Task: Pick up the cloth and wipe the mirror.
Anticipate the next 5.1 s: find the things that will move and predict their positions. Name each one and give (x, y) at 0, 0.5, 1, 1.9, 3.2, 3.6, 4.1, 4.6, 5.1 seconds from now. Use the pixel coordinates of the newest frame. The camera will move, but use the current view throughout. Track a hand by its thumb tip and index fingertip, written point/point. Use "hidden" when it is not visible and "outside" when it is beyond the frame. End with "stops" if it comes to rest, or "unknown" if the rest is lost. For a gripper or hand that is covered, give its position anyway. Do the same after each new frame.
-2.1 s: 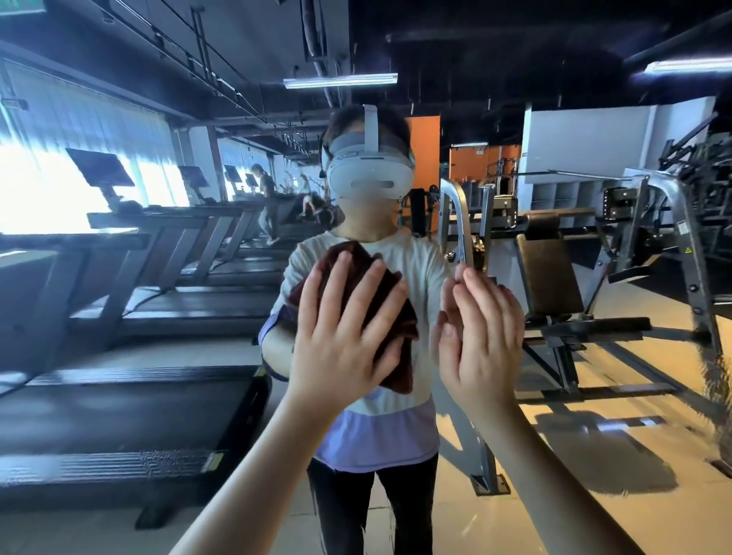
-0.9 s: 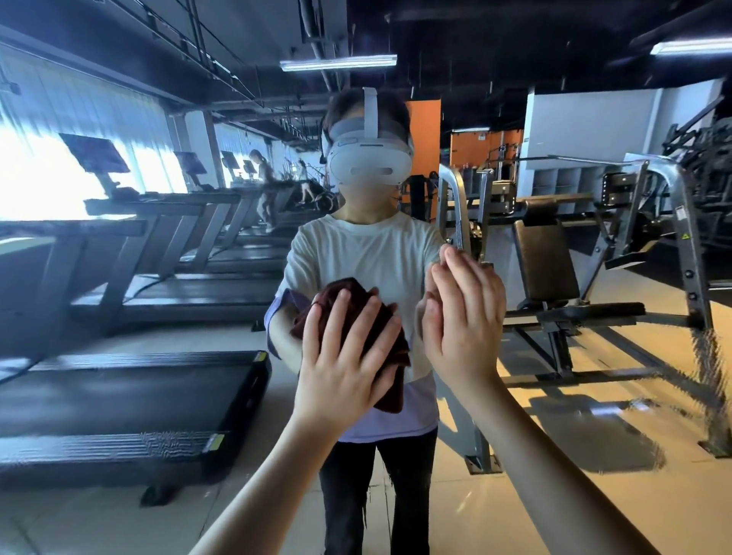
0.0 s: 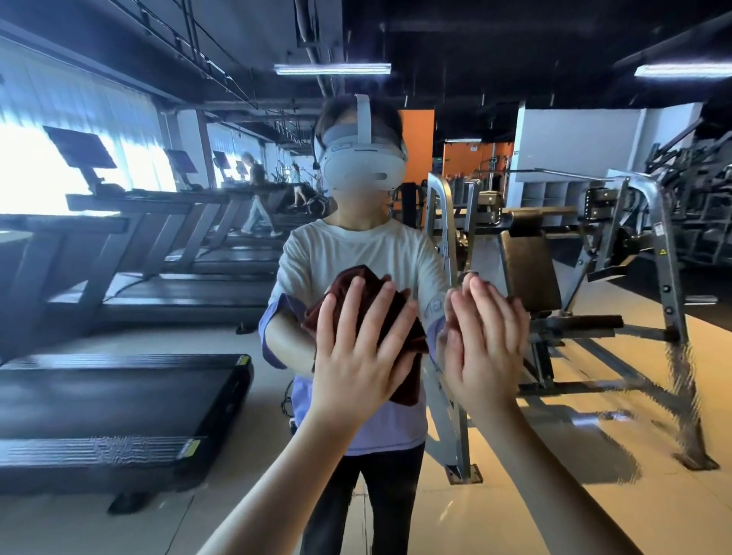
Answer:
dark maroon cloth: (368, 326) (362, 291) (369, 263) (397, 282) (481, 276) (521, 290) (499, 277) (516, 298) (535, 308)
left hand: (411, 333)/(403, 291) (401, 281)/(379, 242) (413, 259)/(392, 214) (436, 285)/(429, 241) (523, 273)/(511, 228) (531, 287)/(502, 236) (461, 265)/(438, 222) (452, 264)/(438, 224) (462, 281)/(448, 242)
right hand: (460, 319)/(459, 285) (460, 321)/(458, 287) (461, 322)/(457, 287) (501, 308)/(504, 274) (572, 318)/(568, 283) (551, 316)/(551, 275) (489, 294)/(507, 259) (484, 315)/(493, 272) (500, 327)/(510, 284)

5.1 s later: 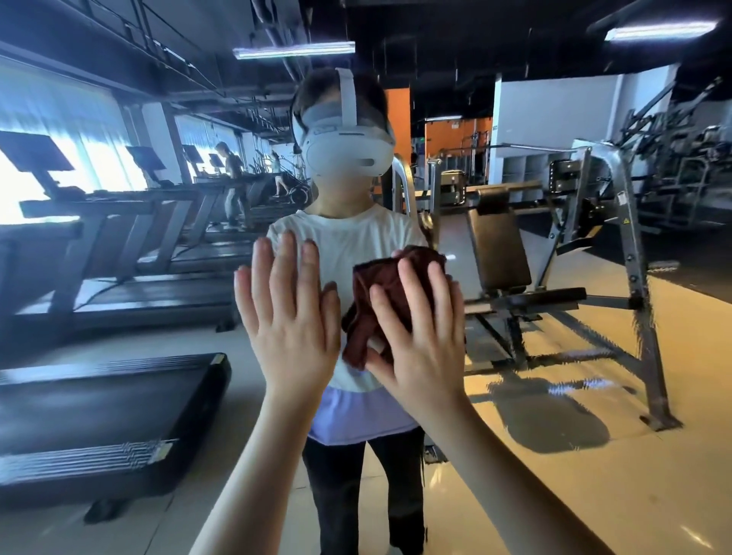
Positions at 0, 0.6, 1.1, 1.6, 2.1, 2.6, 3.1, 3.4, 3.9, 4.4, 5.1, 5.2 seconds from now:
dark maroon cloth: (396, 302) (432, 293) (474, 281) (489, 285) (466, 288) (473, 293) (520, 266) (490, 293) (520, 327) (557, 299) (526, 279) (565, 274)
left hand: (321, 279)/(298, 239) (328, 289)/(310, 249) (328, 290)/(309, 251) (328, 289)/(311, 251) (380, 277)/(369, 232) (380, 277)/(368, 233) (379, 276)/(367, 235) (407, 273)/(403, 229) stops
right hand: (356, 326)/(374, 278) (390, 313)/(411, 251) (453, 264)/(455, 226) (452, 273)/(470, 231) (420, 290)/(444, 244) (443, 302)/(437, 263) (489, 257)/(497, 215) (463, 298)/(458, 256) (492, 319)/(506, 280) (535, 285)/(550, 247) (490, 277)/(495, 233) (541, 258)/(559, 216)

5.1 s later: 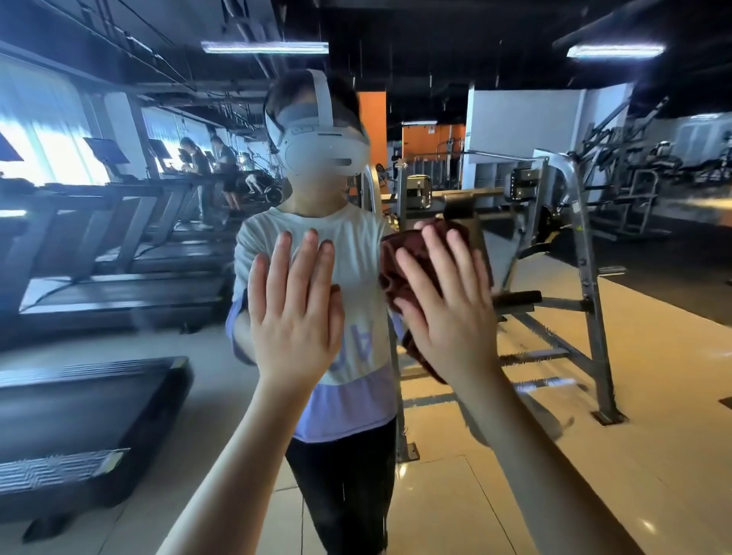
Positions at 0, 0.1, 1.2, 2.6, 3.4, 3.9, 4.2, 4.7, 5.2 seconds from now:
dark maroon cloth: (435, 286) (473, 282) (447, 281) (522, 322) (529, 268) (504, 276) (526, 293) (532, 319) (570, 278)
left hand: (324, 281)/(318, 237) (324, 280)/(317, 237) (365, 280)/(351, 238) (408, 274)/(401, 232) (407, 275)/(402, 232) (407, 273)/(401, 232) (402, 273)/(400, 233) (444, 276)/(443, 236) (445, 277)/(444, 237)
right hand: (403, 284)/(406, 242) (452, 266)/(467, 226) (424, 299)/(416, 256) (498, 318)/(517, 282) (501, 258)/(519, 219) (485, 288)/(479, 247) (490, 294)/(508, 253) (509, 328)/(514, 288) (549, 266)/(564, 227)

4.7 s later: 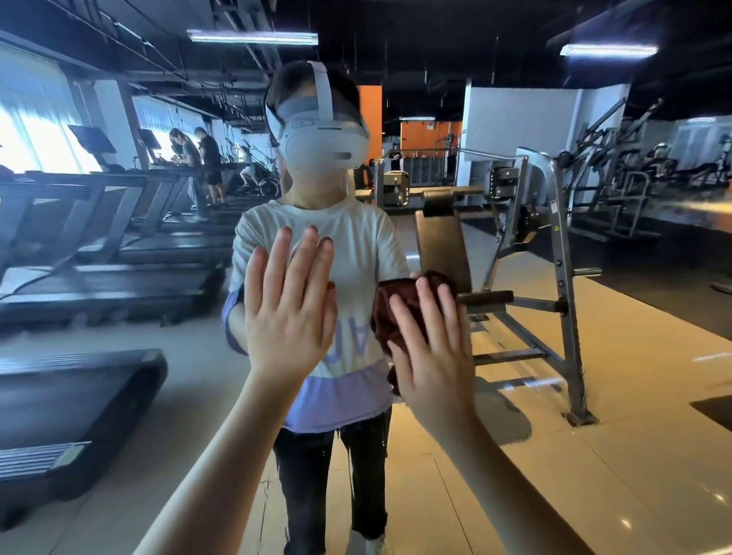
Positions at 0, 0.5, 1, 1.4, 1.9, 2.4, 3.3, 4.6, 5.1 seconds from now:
dark maroon cloth: (416, 323) (452, 281) (487, 261) (483, 291) (411, 355) (426, 325) (485, 270) (494, 332) (513, 317)
left hand: (321, 276)/(317, 234) (320, 277)/(315, 235) (319, 279)/(316, 235) (320, 278)/(318, 234) (318, 278)/(318, 236) (317, 279)/(316, 237) (367, 286)/(364, 246) (367, 284)/(360, 246) (381, 287)/(360, 250)
right hand: (395, 331)/(398, 290) (432, 267)/(446, 227) (478, 237)/(502, 205) (468, 280)/(492, 245) (391, 362)/(403, 322) (405, 327)/(415, 288) (467, 263)/(477, 221) (476, 331)/(487, 295) (488, 320)/(502, 280)

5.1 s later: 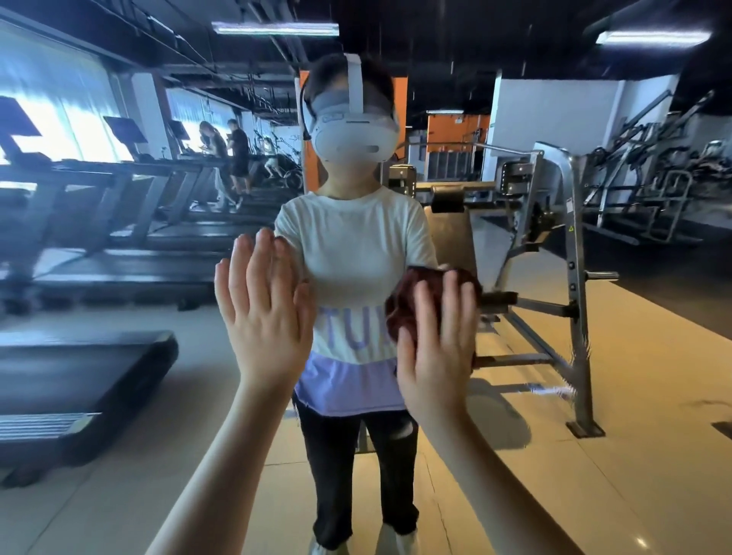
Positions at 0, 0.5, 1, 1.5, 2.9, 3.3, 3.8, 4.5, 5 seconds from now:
dark maroon cloth: (433, 316) (427, 291) (466, 270) (541, 278) (565, 297) (618, 271) (575, 312) (600, 320) (605, 298)
left hand: (294, 278)/(268, 239) (346, 296)/(318, 257) (347, 293)/(328, 254) (405, 279)/(400, 237) (446, 275)/(450, 232) (450, 275)/(450, 233) (448, 275)/(450, 235) (449, 275)/(449, 232) (483, 286)/(472, 248)
right hand: (409, 318)/(424, 277) (405, 309)/(401, 264) (446, 273)/(451, 230) (532, 265)/(544, 226) (541, 293)/(559, 252) (600, 264)/(634, 225) (551, 310)/(576, 273) (584, 315)/(611, 282) (582, 299)/(604, 261)

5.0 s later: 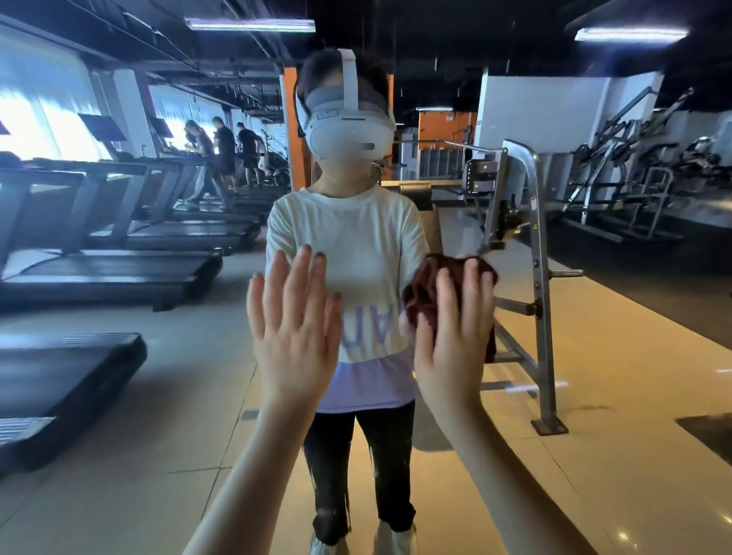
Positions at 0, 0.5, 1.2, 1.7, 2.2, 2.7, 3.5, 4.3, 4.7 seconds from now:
dark maroon cloth: (450, 304) (452, 291) (489, 337) (459, 345) (516, 281) (556, 264) (549, 307) (562, 348) (587, 311)
left hand: (325, 293)/(307, 254) (370, 291)/(359, 250) (369, 293)/(357, 251) (369, 291)/(355, 252) (408, 285)/(403, 244) (410, 285)/(404, 245) (453, 276)/(454, 234) (452, 277)/(458, 240) (470, 294)/(482, 256)
right hand: (430, 305)/(448, 266) (428, 304)/(429, 260) (467, 338)/(491, 305) (441, 352)/(445, 314) (505, 274)/(513, 238) (537, 256)/(568, 218) (526, 308)/(547, 270) (543, 351)/(571, 318) (576, 308)/(609, 275)

